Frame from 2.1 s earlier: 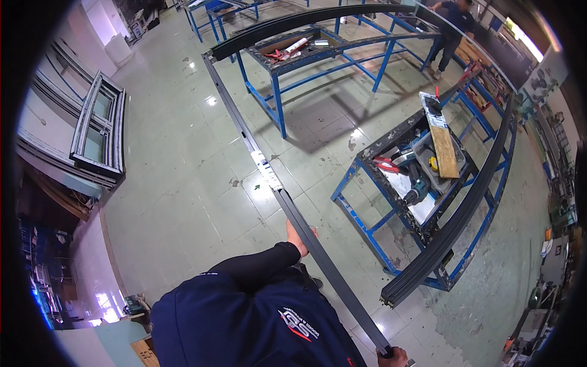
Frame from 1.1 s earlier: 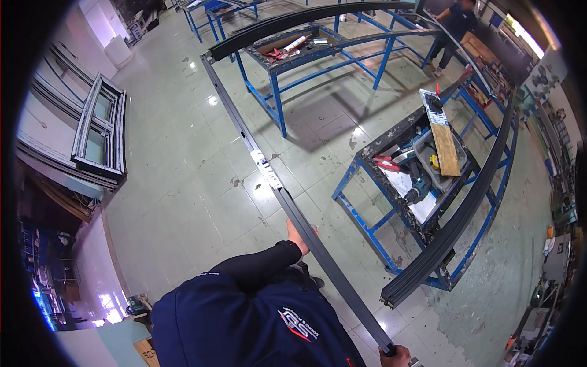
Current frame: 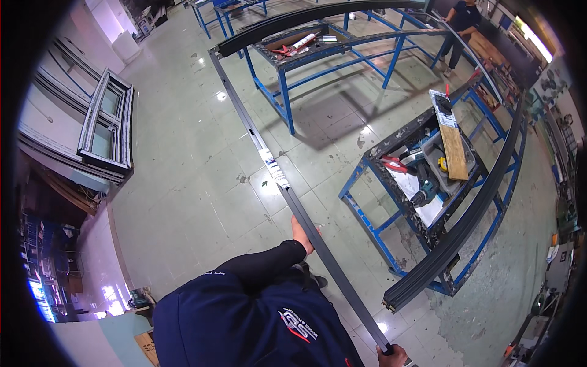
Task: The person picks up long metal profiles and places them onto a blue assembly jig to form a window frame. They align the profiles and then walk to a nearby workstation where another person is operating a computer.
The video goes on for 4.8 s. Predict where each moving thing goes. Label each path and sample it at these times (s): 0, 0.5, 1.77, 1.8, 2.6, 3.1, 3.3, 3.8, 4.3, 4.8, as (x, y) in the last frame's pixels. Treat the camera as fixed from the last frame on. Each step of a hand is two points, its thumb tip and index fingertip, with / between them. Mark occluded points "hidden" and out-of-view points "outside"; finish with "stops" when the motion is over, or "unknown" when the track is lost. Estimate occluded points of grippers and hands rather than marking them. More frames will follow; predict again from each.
dark metal profile with white label: (292, 199) (293, 200) (284, 192) (283, 194) (284, 192) (286, 194) (283, 198) (286, 193) (283, 196) (286, 185)
left hand: (295, 213)/(309, 222) (297, 212)/(311, 221) (288, 208)/(303, 217) (288, 208)/(302, 217) (285, 204)/(303, 212) (284, 207)/(300, 215) (284, 204)/(297, 210) (249, 174)/(265, 184) (237, 142)/(254, 146) (243, 131)/(262, 133)
right hand: (381, 350)/(390, 348) (383, 349)/(391, 349) (368, 348)/(378, 346) (369, 348)/(379, 346) (374, 344)/(381, 345) (366, 346)/(379, 348) (368, 347)/(382, 344) (367, 347)/(380, 349) (373, 344)/(383, 344) (381, 346)/(390, 345)

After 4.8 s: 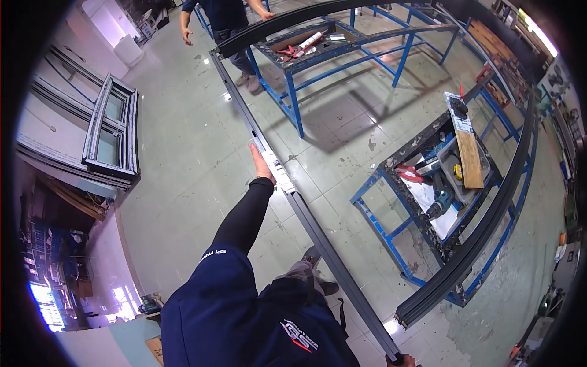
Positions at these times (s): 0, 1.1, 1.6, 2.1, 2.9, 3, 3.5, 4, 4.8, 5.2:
dark metal profile with white label: (297, 204) (287, 196) (267, 181) (262, 169) (262, 166) (259, 167) (254, 158) (262, 152) (291, 196) (282, 194)
left hand: (250, 145)/(270, 144) (244, 143)/(261, 143) (245, 149)/(262, 153) (238, 139)/(256, 143) (239, 149)/(258, 153) (239, 152)/(257, 155) (233, 131)/(250, 130) (232, 122)/(254, 124) (313, 241)/(326, 250) (303, 244)/(318, 250)
right hand: (391, 358)/(400, 358) (377, 354)/(388, 352) (357, 341)/(368, 342) (353, 334)/(363, 332) (347, 327)/(353, 325) (347, 326)/(354, 323) (345, 323)/(355, 322) (346, 316)/(360, 318) (345, 312)/(360, 313) (432, 307)/(444, 303)

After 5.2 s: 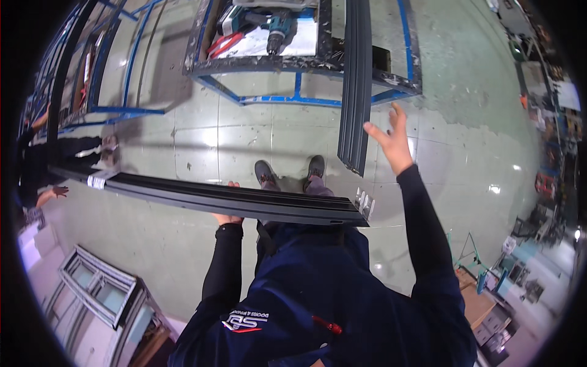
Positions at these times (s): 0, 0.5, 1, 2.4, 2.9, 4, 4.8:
dark metal profile with white label: (151, 190) (156, 188) (156, 181) (159, 162) (139, 169) (170, 155) (170, 155)
long dark metal profile: (359, 23) (373, 34) (374, 34) (376, 36) outside outside outside
left hand: (208, 196)/(224, 184) (203, 195)/(222, 182) (201, 187)/(222, 172) (203, 164)/(219, 151) (216, 166)/(236, 151) (294, 175)/(289, 168) (299, 178)/(300, 180)
right hand: (364, 129)/(381, 111) (374, 128)/(365, 116) (379, 130)/(369, 120) (378, 127)/(370, 123) (376, 116)/(367, 115) (400, 161)/(384, 160) (417, 190)/(417, 189)

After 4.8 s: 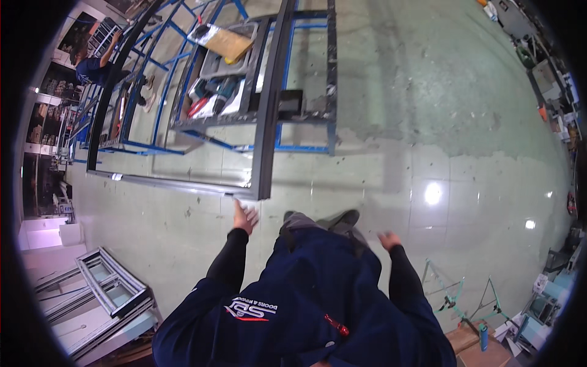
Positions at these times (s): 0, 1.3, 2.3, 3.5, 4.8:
left hand: (239, 203)/(250, 208) (384, 24)/(381, 32) outside outside outside
right hand: (380, 232)/(386, 233) (436, 87)/(438, 95) outside/(416, 3) outside outside

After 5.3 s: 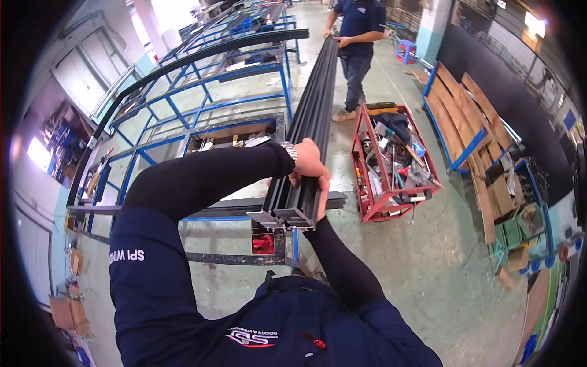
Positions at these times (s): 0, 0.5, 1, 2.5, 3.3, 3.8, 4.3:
long dark metal profile: (188, 209) (188, 209) (197, 207) (212, 226) (206, 225) (187, 219) (184, 219)
grooved dark metal profile: (317, 92) (357, 97) (366, 115) (348, 146) (339, 145) (339, 111) (339, 110)
left hand: (331, 176)/(302, 166) (280, 213)/(295, 226) (314, 196)/(298, 218) (312, 221)/(312, 225) (311, 225)/(311, 227) (310, 226)/(303, 232) (309, 228)/(303, 232)
right hand: (328, 174)/(289, 166) (392, 164)/(365, 171) (382, 171)/(373, 171) (358, 197)/(355, 184) (344, 199)/(346, 186) stops

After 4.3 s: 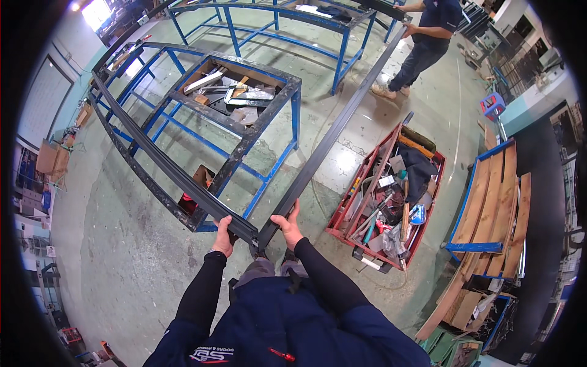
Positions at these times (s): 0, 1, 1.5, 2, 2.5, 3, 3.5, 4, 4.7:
long dark metal profile: (142, 142) (143, 141) (142, 141) (143, 140) (155, 158) (154, 162) (156, 159) (158, 151) (148, 144)
grooved dark metal profile: (347, 115) (348, 114) (348, 111) (346, 109) (314, 148) (314, 148) (318, 143) (328, 138) (332, 117)
left hand: (228, 218)/(227, 216) (228, 218)/(227, 215) (228, 218)/(227, 215) (229, 217)/(227, 214) (229, 216)/(230, 215) (229, 216)/(228, 215) (230, 215)/(229, 213) (227, 216)/(231, 215) (230, 287)/(228, 288)
right hand: (274, 217)/(296, 200) (275, 217)/(296, 200) (274, 217)/(296, 200) (274, 216)/(296, 199) (315, 207)/(316, 208) (307, 204)/(308, 209) (290, 197)/(286, 199) (282, 199)/(285, 201) (316, 278)/(314, 285)

